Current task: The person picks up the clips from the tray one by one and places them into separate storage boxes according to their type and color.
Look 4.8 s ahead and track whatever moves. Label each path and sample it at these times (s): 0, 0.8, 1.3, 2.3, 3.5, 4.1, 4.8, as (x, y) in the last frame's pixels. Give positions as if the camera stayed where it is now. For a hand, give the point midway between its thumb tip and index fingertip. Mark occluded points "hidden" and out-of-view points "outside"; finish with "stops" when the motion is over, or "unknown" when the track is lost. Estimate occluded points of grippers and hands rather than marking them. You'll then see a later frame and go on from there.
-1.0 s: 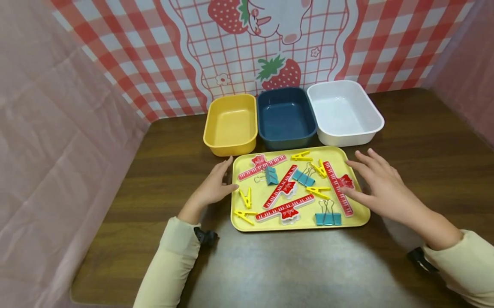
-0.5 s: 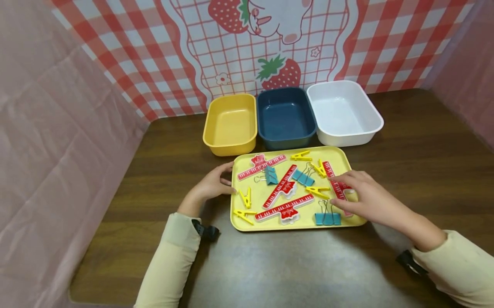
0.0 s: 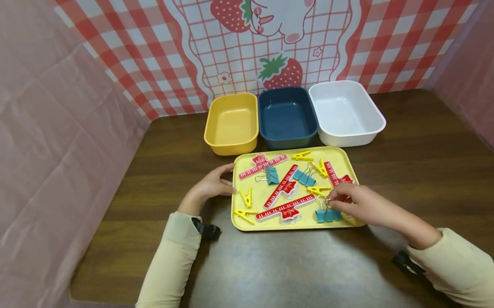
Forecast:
teal binder clip: (328, 214) (315, 189) (288, 162) (243, 127) (231, 135) stops
teal binder clip: (272, 175) (272, 175) (272, 175) (272, 175) (272, 175) (271, 176) (253, 158)
right hand: (332, 205) (325, 175) (303, 151) (257, 123) (267, 156) (267, 173) (260, 150)

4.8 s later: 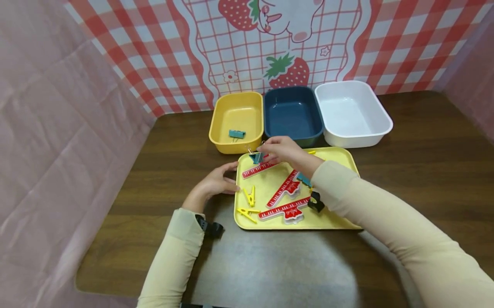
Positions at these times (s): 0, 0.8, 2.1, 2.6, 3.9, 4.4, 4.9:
teal binder clip: (257, 157) (246, 135) stops
teal binder clip: (304, 180) hidden (308, 179) (294, 156) (251, 134) stops
right hand: (265, 150) (264, 122) (317, 167) (305, 146) (265, 129) (270, 157) (272, 165)

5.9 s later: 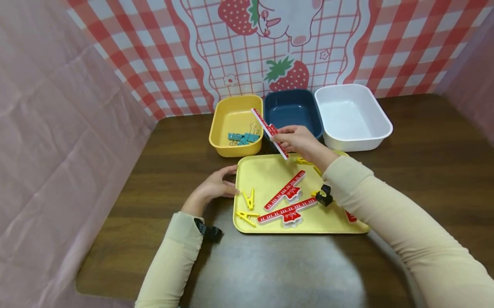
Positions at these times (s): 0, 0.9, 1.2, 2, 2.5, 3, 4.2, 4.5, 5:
red piano-key clip: (350, 216) (350, 216) (350, 216) (350, 216) (350, 216) (348, 194) (312, 135) (309, 127) (291, 131)
right hand: (278, 136) (302, 114) (307, 116) (330, 160) (343, 199) (344, 208) (305, 142) (303, 134) (301, 130)

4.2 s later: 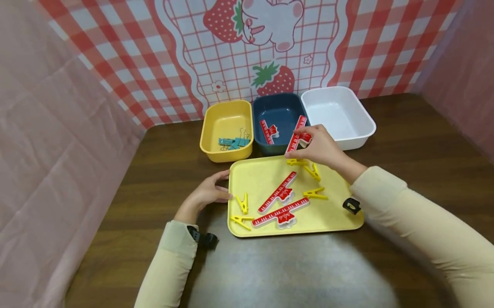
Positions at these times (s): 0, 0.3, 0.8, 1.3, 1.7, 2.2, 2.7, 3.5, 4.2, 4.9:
red piano-key clip: (299, 137) (294, 129) (276, 133) (281, 129) stops
red piano-key clip: (279, 192) (279, 192) (279, 192) (279, 192) (279, 192) (278, 192) (278, 180) (278, 126) (279, 140) (273, 139)
right hand: (294, 144) (291, 136) (289, 132) (283, 156) (280, 186) (285, 195) (284, 183) (286, 132) (289, 145) (284, 205)

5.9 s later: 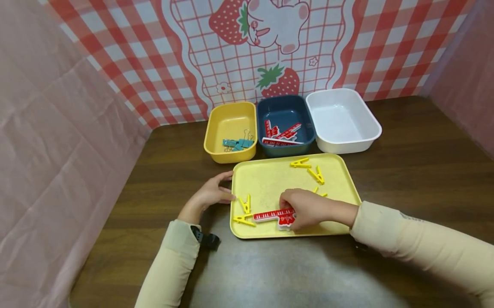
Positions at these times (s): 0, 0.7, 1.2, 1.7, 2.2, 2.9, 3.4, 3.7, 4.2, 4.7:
red piano-key clip: (283, 216) (282, 150) (281, 135) (284, 134) stops
yellow clothespin: (316, 175) (316, 175) (316, 175) (316, 175) (316, 175) (317, 173) (329, 131) (329, 137) stops
right hand: (291, 218) (288, 156) (286, 140) (296, 130) (309, 156) (324, 174) (335, 134) (339, 131) (327, 163) (320, 197)

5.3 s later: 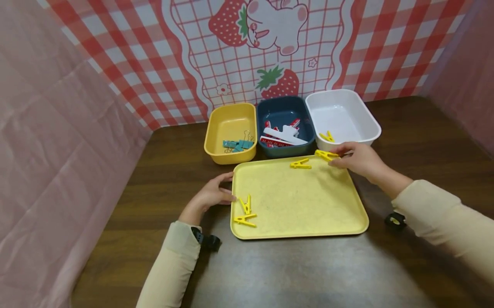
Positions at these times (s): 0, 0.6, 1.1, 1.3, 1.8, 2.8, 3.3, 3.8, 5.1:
yellow clothespin: (326, 156) (330, 137) stops
yellow clothespin: (300, 164) (300, 164) (300, 164) (300, 164) (303, 164) (332, 136) stops
yellow clothespin: (246, 204) (246, 204) (246, 204) (246, 204) (246, 204) (246, 204) (246, 204) (246, 205) (332, 138)
right hand: (333, 159) (341, 136) (311, 160) (309, 164) (311, 165) (339, 136) (279, 170) (259, 198) (340, 139)

